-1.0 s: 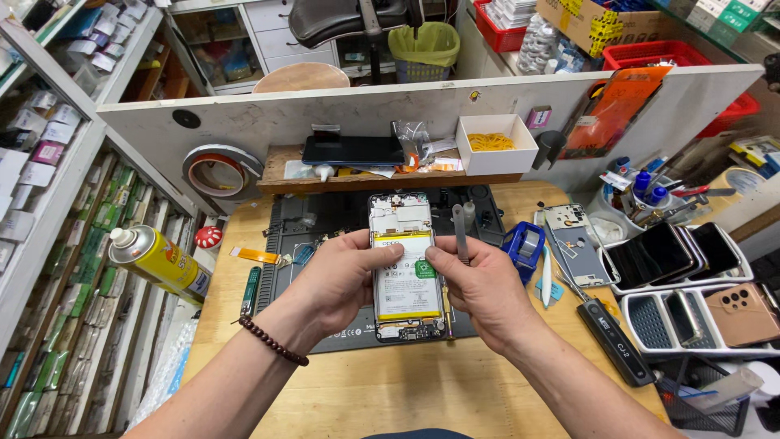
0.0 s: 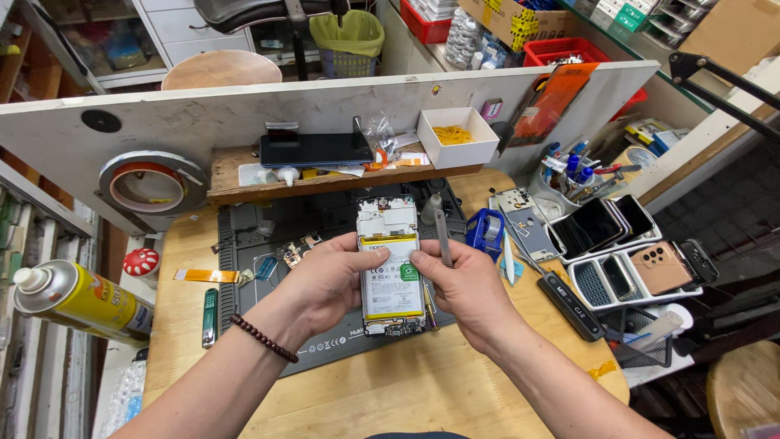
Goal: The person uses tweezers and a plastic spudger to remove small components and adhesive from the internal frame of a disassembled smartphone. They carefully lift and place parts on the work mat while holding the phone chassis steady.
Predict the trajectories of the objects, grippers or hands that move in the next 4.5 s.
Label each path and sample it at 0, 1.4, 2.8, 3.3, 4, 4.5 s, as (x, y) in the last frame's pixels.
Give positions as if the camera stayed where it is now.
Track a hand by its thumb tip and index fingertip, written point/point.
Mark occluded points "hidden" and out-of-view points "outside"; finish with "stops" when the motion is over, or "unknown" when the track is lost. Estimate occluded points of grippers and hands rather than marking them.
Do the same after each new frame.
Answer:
opened smartphone chassis with battery: (390, 267) (380, 253) (375, 266) (383, 262) (372, 257) (384, 259)
metal tweezers: (442, 241) (437, 244) (427, 258) (423, 255) (478, 284) hidden
left hand: (385, 250)/(397, 243) (365, 240)/(376, 231) (369, 258)/(378, 246) (374, 253)/(385, 241) (371, 243)/(369, 236) (371, 241)/(379, 242)
right hand: (418, 256)/(407, 251) (419, 256)/(411, 262) (410, 271)/(405, 278) (401, 270)/(398, 268) (487, 291)/(489, 287) (459, 277)/(459, 270)

